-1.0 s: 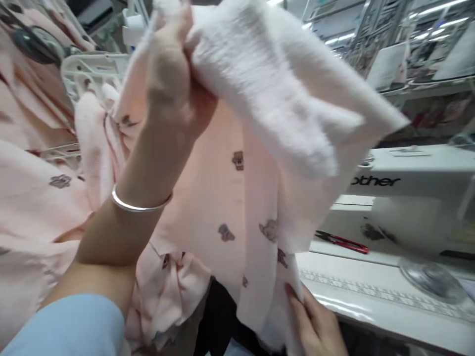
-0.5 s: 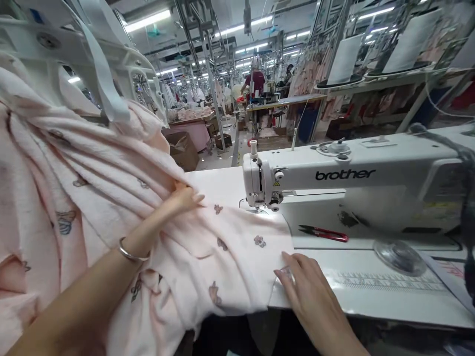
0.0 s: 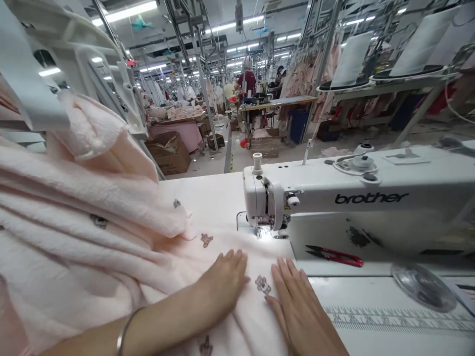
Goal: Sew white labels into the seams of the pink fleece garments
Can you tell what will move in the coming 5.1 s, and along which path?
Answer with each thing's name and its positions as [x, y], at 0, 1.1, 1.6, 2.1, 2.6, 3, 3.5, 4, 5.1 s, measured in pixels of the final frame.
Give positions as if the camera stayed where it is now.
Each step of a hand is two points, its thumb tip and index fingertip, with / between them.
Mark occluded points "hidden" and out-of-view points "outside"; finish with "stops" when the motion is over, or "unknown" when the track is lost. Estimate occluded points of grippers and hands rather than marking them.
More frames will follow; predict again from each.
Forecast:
pink fleece garment: [126, 252] hidden hidden [107, 244] [107, 244] [159, 245] [159, 247] [163, 243] [159, 242]
small white label: hidden hidden [148, 133] [263, 257] [266, 265] [248, 256] [258, 252] stops
left hand: [240, 277]/[242, 258] [221, 209]/[223, 197] [155, 133]/[150, 132] [259, 260]/[254, 273] [267, 260]/[259, 265] [251, 251]/[247, 256] [257, 249]/[255, 253] [256, 249]/[255, 254] [259, 291]/[262, 259]

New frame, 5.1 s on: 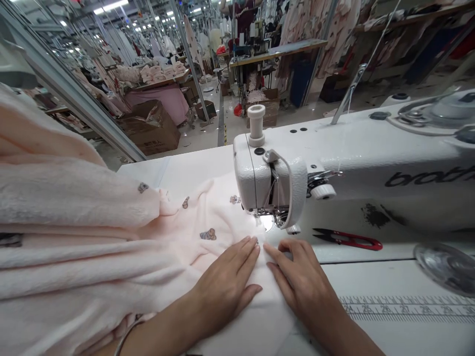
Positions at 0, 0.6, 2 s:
pink fleece garment: [126, 247] [119, 251] [131, 239]
small white label: [260, 244] [259, 244] [256, 225]
left hand: [258, 287]/[261, 251] [258, 284]/[264, 253] [250, 263]/[257, 236]
right hand: [276, 262]/[266, 246] [275, 265]/[267, 245] [267, 247]/[260, 229]

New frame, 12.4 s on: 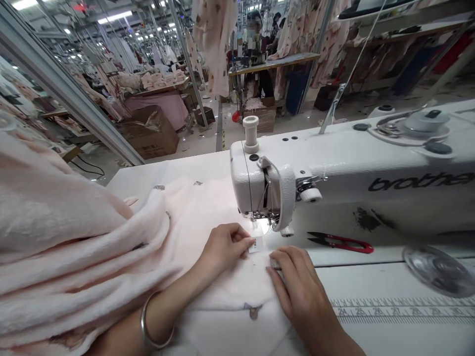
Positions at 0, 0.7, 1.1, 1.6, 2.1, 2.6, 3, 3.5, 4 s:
pink fleece garment: [126, 257] [137, 247] [134, 249] [127, 257] [128, 249] [129, 250] [125, 243] [124, 249] [126, 249]
small white label: [255, 244] [255, 245] [256, 244] [255, 244] [257, 243] [257, 243] [253, 231] stops
left hand: [254, 240]/[249, 246] [254, 239]/[249, 245] [253, 240]/[248, 245] [247, 254]/[250, 242] [251, 292]/[257, 252] [251, 288]/[257, 252] [247, 275]/[253, 242] [246, 269]/[252, 238] [246, 267]/[254, 238]
right hand: [275, 268]/[270, 260] [274, 267]/[263, 248] [273, 267]/[263, 248] [273, 265]/[262, 248] [274, 266]/[263, 247] [269, 265]/[263, 245] [263, 253]/[258, 235] stops

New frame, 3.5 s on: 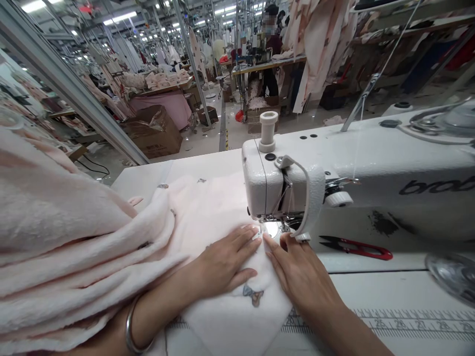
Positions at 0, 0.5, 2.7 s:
pink fleece garment: [130, 252] [131, 252] [12, 16]

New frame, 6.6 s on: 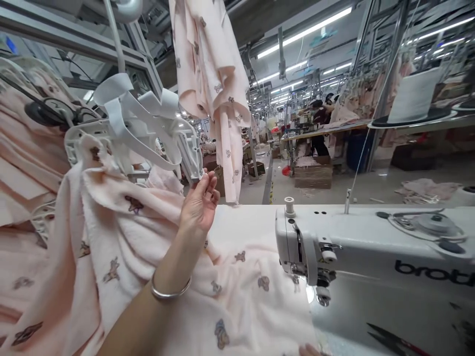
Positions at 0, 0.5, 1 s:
pink fleece garment: [172, 262] [158, 265] [158, 265]
small white label: [206, 173] [283, 313] [284, 334]
left hand: [207, 175]/[206, 172] [282, 323]/[280, 336] [284, 323]/[279, 332]

